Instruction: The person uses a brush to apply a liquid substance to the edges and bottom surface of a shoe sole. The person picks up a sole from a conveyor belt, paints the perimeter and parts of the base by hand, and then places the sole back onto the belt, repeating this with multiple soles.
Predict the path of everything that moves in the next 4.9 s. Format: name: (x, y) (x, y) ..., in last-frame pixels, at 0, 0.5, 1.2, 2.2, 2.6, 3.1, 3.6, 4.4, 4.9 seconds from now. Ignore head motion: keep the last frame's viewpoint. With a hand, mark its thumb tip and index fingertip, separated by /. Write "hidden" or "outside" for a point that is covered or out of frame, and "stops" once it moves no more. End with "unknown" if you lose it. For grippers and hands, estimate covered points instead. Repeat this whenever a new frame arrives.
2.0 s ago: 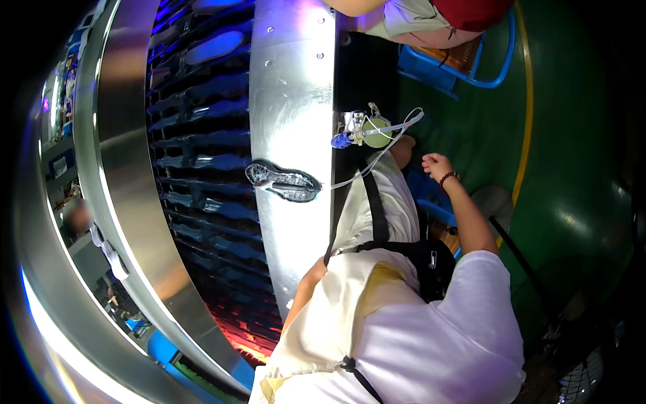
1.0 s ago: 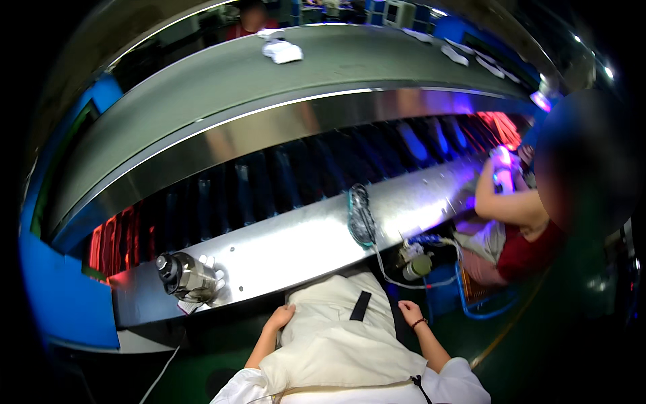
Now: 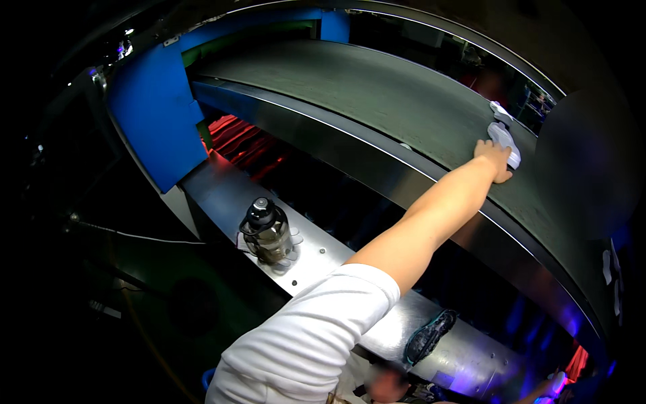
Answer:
white shoe sole: (505, 144) (488, 199) (354, 298) (351, 303) (352, 298) (343, 298) (361, 298) (379, 323) (387, 338)
black-handled brush with hose: (426, 343) (426, 343) (441, 340) (442, 342) (424, 371) (420, 361) (428, 373) (422, 367) (415, 367)
left hand: (509, 176)/(506, 149) (484, 241)/(479, 218) (351, 331)/(352, 325) (384, 359)/(401, 352) (343, 328)/(343, 302) (321, 323)/(317, 306) (327, 313)/(345, 311) (376, 295)/(400, 319) (382, 305)/(407, 333)
right hand: (407, 387)/(390, 371) (405, 369)/(401, 366) (445, 368)/(450, 353) (440, 334)/(439, 332) (423, 374)/(429, 365) (419, 359)/(423, 351) (426, 369)/(432, 362) (422, 371)/(429, 361) (415, 370)/(420, 360)

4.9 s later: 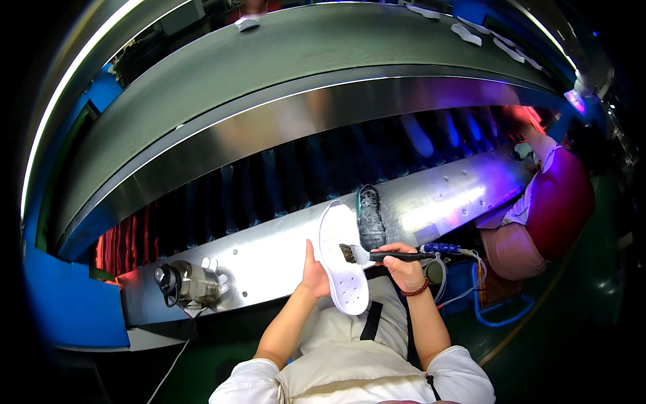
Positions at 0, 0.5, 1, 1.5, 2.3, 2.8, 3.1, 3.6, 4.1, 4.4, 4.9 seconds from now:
white shoe sole: (342, 258) (347, 259) (349, 261) (317, 250) (320, 244) (293, 229) (294, 226) (350, 213) (366, 273) (348, 271) (318, 251)
black-handled brush with hose: (384, 257) (379, 244) (375, 226) (363, 292) (371, 267) (377, 282) (378, 282) (372, 288) (380, 300) (385, 296) (392, 292)
left hand: (304, 240)/(349, 239) (302, 241)/(355, 236) (312, 241)/(359, 237) (282, 240)/(320, 230) (279, 235)/(326, 218) (246, 235)/(299, 206) (243, 230)/(297, 202) (306, 236)/(335, 227) (335, 261)/(353, 265) (320, 259)/(336, 263) (267, 228)/(309, 236)
right hand: (386, 259)/(381, 248) (382, 247)/(375, 237) (373, 225)/(369, 218) (352, 293)/(347, 283) (367, 275)/(359, 266) (370, 291)/(362, 281) (375, 286)/(368, 277) (373, 295)/(362, 285) (383, 308)/(370, 302) (386, 304)/(376, 297) (388, 299)/(380, 287)

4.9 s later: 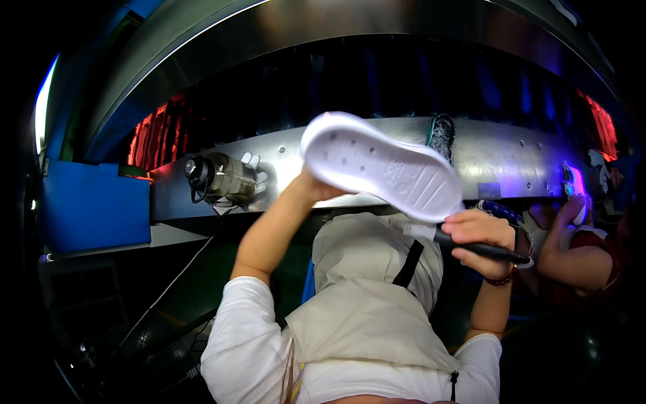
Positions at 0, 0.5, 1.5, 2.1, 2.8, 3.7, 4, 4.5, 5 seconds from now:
white shoe sole: (382, 168) (372, 166) (396, 134) (409, 125) (422, 204) (414, 178) (410, 168) (392, 166) (381, 158)
black-handled brush with hose: (459, 242) (416, 255) (430, 213) (430, 231) (435, 247) (428, 207) (427, 177) (457, 151) (424, 208)
left hand: (332, 127)/(379, 147) (334, 135)/(389, 137) (351, 147)/(399, 132) (365, 132)/(403, 128) (404, 173)/(414, 194) (397, 167)/(411, 174) (397, 168)/(411, 172) (374, 156)/(392, 160) (359, 150)/(385, 157)
right hand: (451, 248)/(450, 232) (403, 245)/(402, 237) (431, 220)/(429, 206) (423, 234)/(419, 221) (431, 253)/(421, 244) (424, 206)/(420, 202) (413, 165)/(414, 178) (446, 143)/(446, 144) (430, 197)/(413, 199)

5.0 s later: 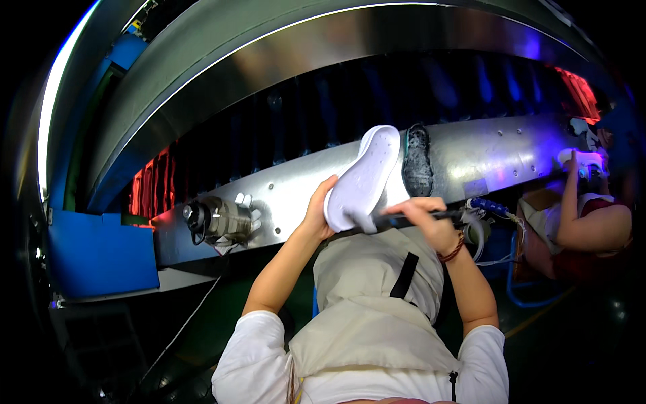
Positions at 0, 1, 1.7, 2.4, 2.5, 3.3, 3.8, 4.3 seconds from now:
white shoe sole: (363, 179) outside stops
black-handled brush with hose: (402, 218) (464, 206) (430, 194) (433, 200) (437, 201) (438, 199) (424, 171) (426, 173)
clear water bottle with black lid: (219, 221) (219, 221) (219, 221) (219, 221) (219, 221) (233, 211) (236, 212) (245, 201)
left hand: (334, 176)/(362, 177) (431, 165)/(441, 146) (354, 202)/(339, 184) (348, 201)/(328, 183) (329, 207)/(304, 196) (268, 213)/(270, 211) (254, 203)/(257, 205) (257, 212)/(260, 214)
right hand: (405, 207)/(390, 212) (482, 208)/(469, 202) (457, 194)/(443, 188) (467, 197)/(453, 191) (471, 198)/(457, 191) (466, 196)/(454, 190) (443, 179)/(423, 173) (426, 178)/(409, 178)

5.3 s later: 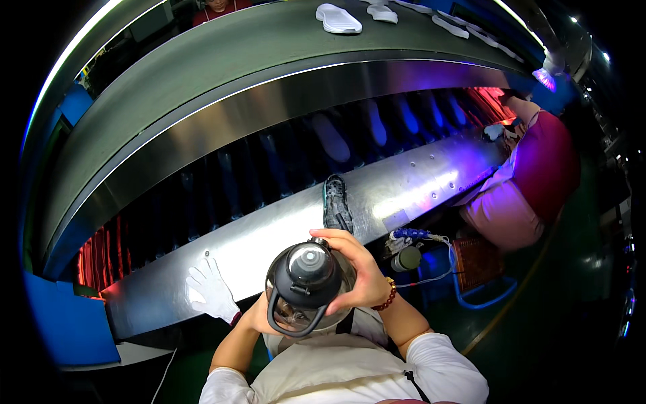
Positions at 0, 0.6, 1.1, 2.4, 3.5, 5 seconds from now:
clear water bottle with black lid: (309, 284) (321, 316) (352, 307) (318, 296) (325, 297) (329, 351)
left hand: (298, 322)/(307, 290) (294, 361)/(311, 339) (297, 348)/(315, 329) (295, 337)/(317, 280) (300, 311)/(290, 296) (258, 287)/(269, 264)
right hand: (326, 317)/(318, 242) (340, 375)/(358, 305) (384, 358)/(387, 332) (331, 338)/(350, 250) (326, 339)/(373, 250) (450, 376)/(440, 358)

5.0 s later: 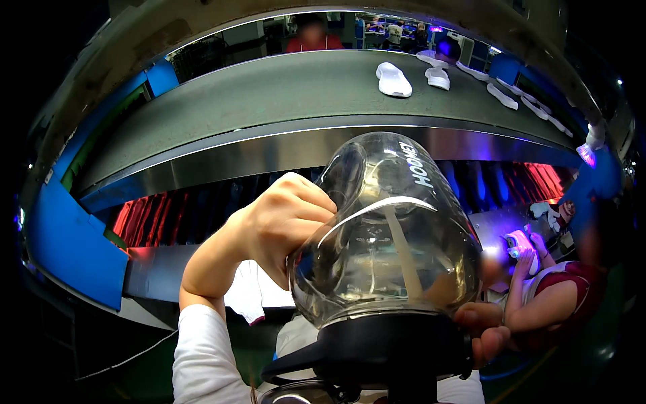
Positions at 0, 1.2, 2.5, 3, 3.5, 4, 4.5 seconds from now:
clear water bottle with black lid: (384, 268) (390, 260) (396, 259) (393, 267) (361, 281) (309, 256) (269, 263)
left hand: (319, 263)/(339, 243) (319, 255)/(331, 234) (317, 257)/(331, 234) (314, 260)/(330, 238) (311, 290)/(311, 269) (280, 277)/(279, 266) (248, 271)/(248, 262)
right hand: (452, 362)/(445, 346) (489, 335)/(493, 326) (468, 342)/(486, 329) (460, 341)/(469, 339) (437, 300)/(436, 300) (310, 296)/(340, 207) (402, 355)/(408, 358)

